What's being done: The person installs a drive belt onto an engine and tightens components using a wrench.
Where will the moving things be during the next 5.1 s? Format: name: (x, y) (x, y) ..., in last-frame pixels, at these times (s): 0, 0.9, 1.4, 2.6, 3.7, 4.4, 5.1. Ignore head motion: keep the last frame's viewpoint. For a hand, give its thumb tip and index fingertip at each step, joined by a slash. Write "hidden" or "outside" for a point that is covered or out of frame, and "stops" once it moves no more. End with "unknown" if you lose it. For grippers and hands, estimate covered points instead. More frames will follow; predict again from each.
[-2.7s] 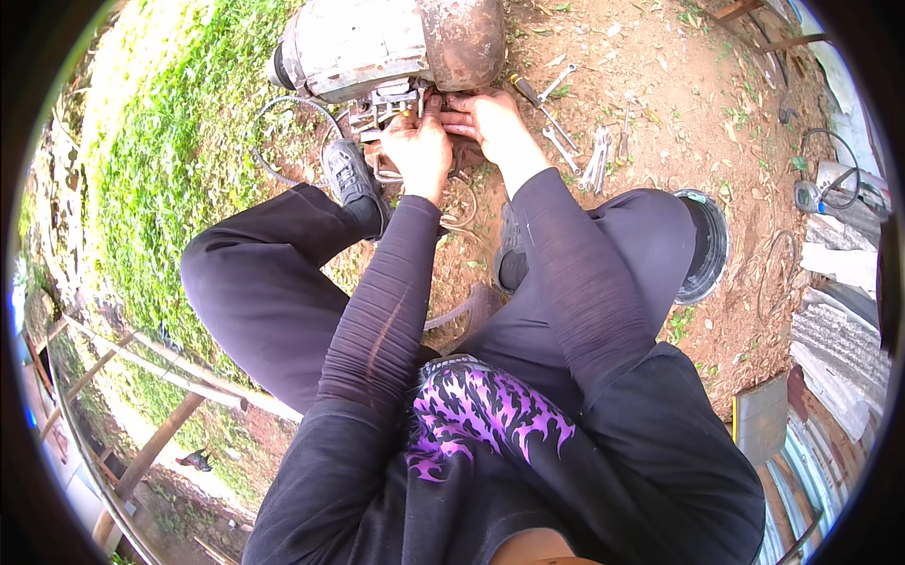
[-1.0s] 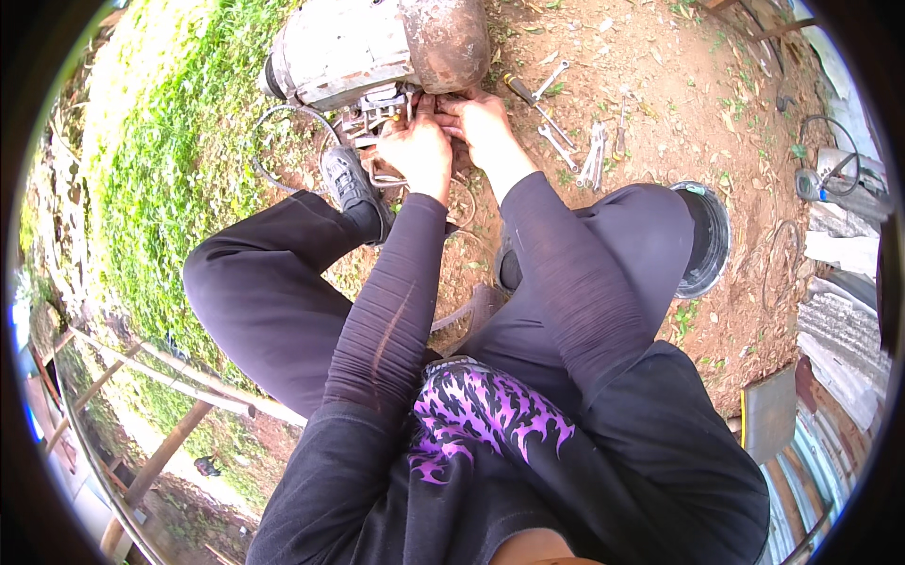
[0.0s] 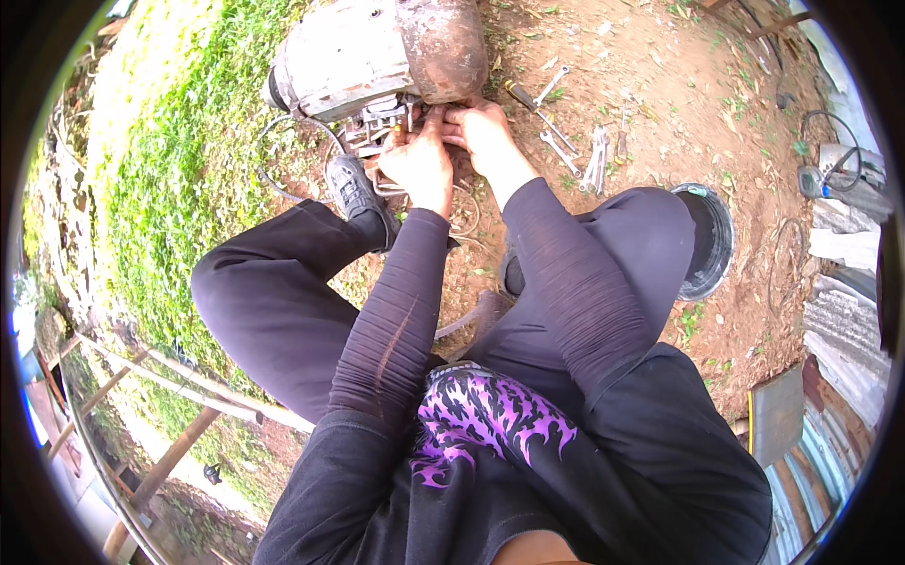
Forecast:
silver open-end wrench: (560, 153) (560, 153) (560, 153) (568, 143) (451, 125) (423, 134) (454, 106)
left hand: (428, 110)/(422, 110) (430, 113)/(425, 110) (425, 109)/(423, 104) (186, 53)/(207, 35) (284, 54)/(290, 34) (278, 50)/(280, 32) (290, 41)/(290, 24)
right hand: (445, 111)/(439, 99) (446, 109)/(444, 96) (444, 108)/(443, 95) (566, 155)/(572, 156) (471, 141)/(467, 145) (419, 143)/(416, 151) (469, 101)/(485, 106)

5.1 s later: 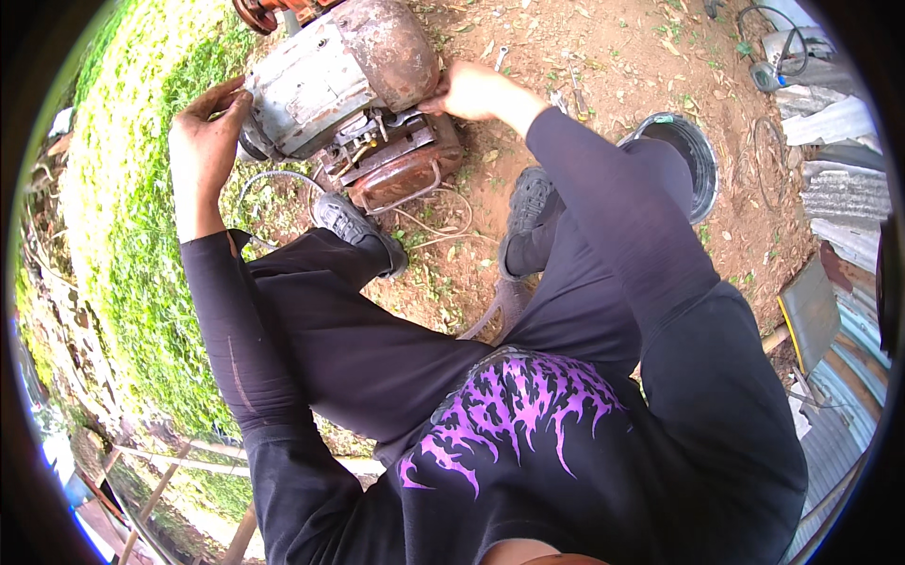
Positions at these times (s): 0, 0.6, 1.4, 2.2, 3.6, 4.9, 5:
silver open-end wrench: (414, 112) (412, 128) (430, 129) (416, 125) (418, 113) stops
right hand: (427, 104)/(442, 104) (421, 137)/(429, 144) (454, 131)/(451, 134) (439, 128)/(436, 139) (436, 103)/(439, 114) (438, 114)/(436, 119) (436, 113)/(436, 121)

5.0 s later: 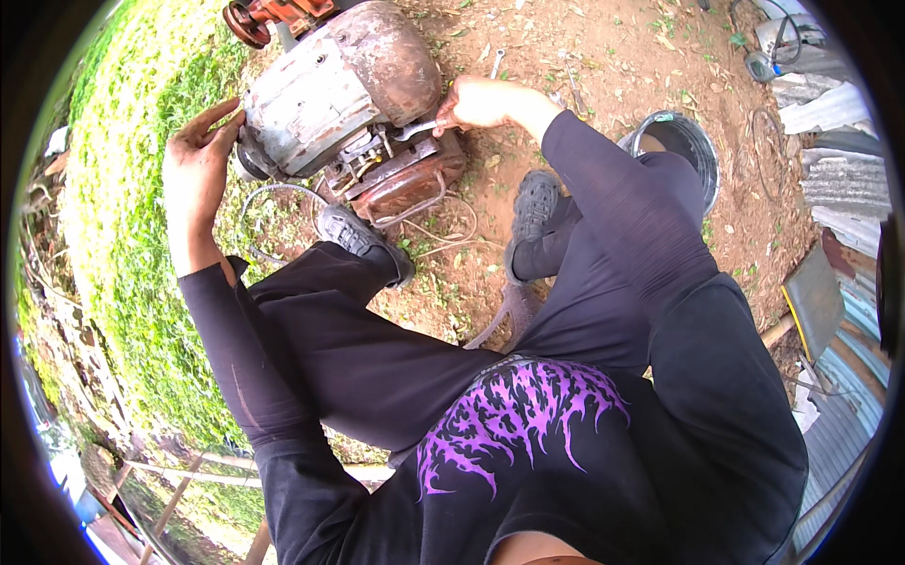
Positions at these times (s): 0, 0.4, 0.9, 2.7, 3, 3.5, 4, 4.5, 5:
silver open-end wrench: (424, 127) (410, 153) (394, 168) (402, 153) (398, 157) (425, 134) (413, 152) (407, 163) (441, 191)
left hand: (237, 117)/(236, 104) (234, 128)/(234, 112) (239, 122)/(240, 107) (225, 140)/(237, 105) (233, 131)/(241, 103) (228, 133)/(239, 105) (220, 140)/(233, 108) (235, 154)/(238, 114) (229, 145)/(236, 104)
right hand: (438, 124)/(438, 131) (410, 160)/(419, 182) (388, 186)/(387, 206) (393, 162)/(389, 183) (390, 183)/(387, 194) (443, 140)/(437, 140) (426, 160)/(434, 178) (414, 160)/(413, 182) (449, 206)/(449, 225)

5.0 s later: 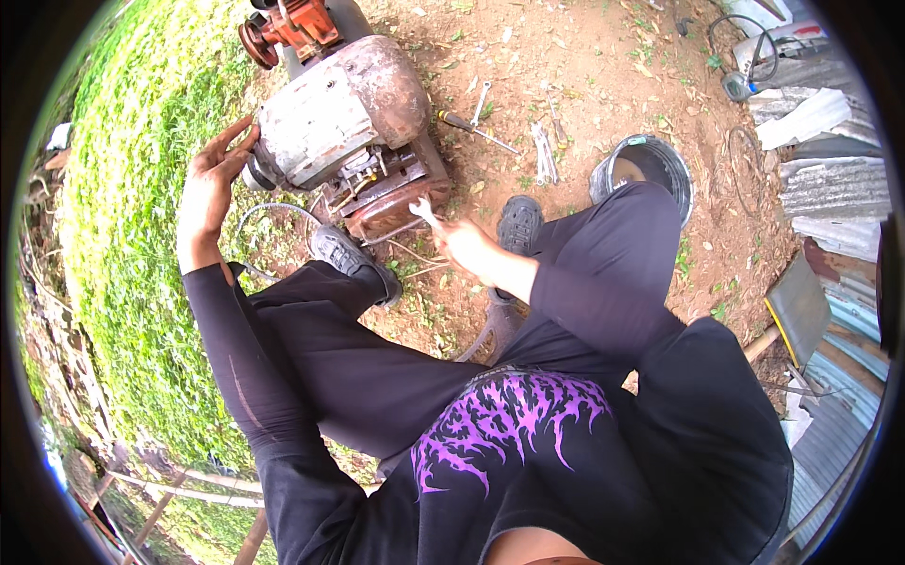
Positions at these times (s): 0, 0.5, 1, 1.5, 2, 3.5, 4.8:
silver open-end wrench: (428, 216) hidden hidden hidden (524, 136) stops
black toothed drive belt: (276, 243) (276, 243) (276, 243) (276, 243) (205, 250) (275, 229) (285, 240)
small wet brown scrubber: hidden hidden hidden hidden hidden (347, 81) (308, 147)
left hand: (242, 154)/(250, 118) (143, 233)/(133, 196) (272, 310)/(268, 297) (312, 293)/(312, 293) (168, 261)/(169, 261) (231, 230)/(235, 225) (258, 233)/(259, 244)
right hand: (436, 225)/(436, 242) (568, 78)/(559, 82) (490, 152)/(486, 145) (598, 29)/(593, 42) (631, 206)/(642, 206) (349, 83)/(359, 65) (317, 151)/(306, 140)

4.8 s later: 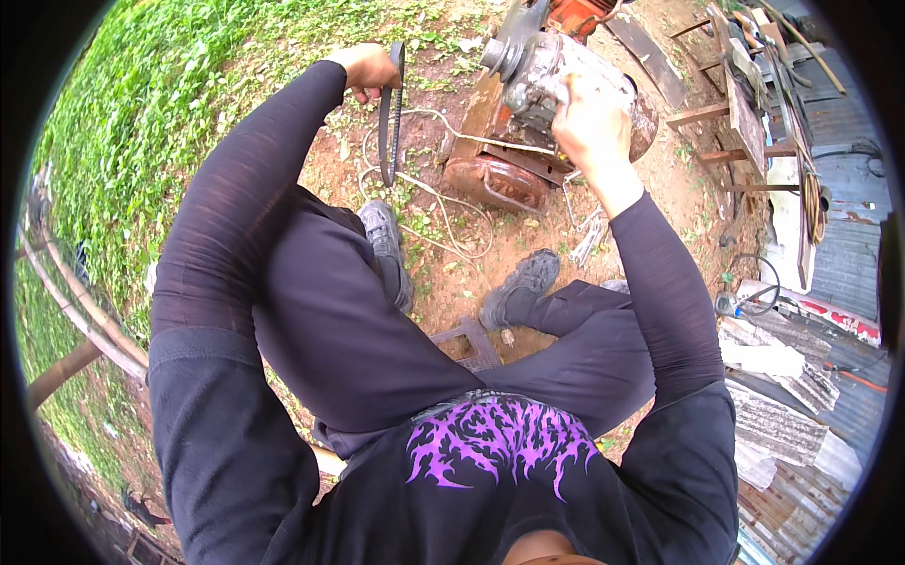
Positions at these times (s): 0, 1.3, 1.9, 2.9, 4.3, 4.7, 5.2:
black toothed drive belt: (392, 113) (273, 70) (264, 84) (328, 58) outside outside outside
left hand: (397, 84)/(383, 91) (210, 12)/(217, 12) (181, 36)/(190, 24) (314, 4)/outside outside outside outside
right hand: (566, 102)/(562, 86) (610, 323)/(606, 326) (629, 304)/(627, 311) (316, 29)/(308, 3) outside outside outside/(558, 3)

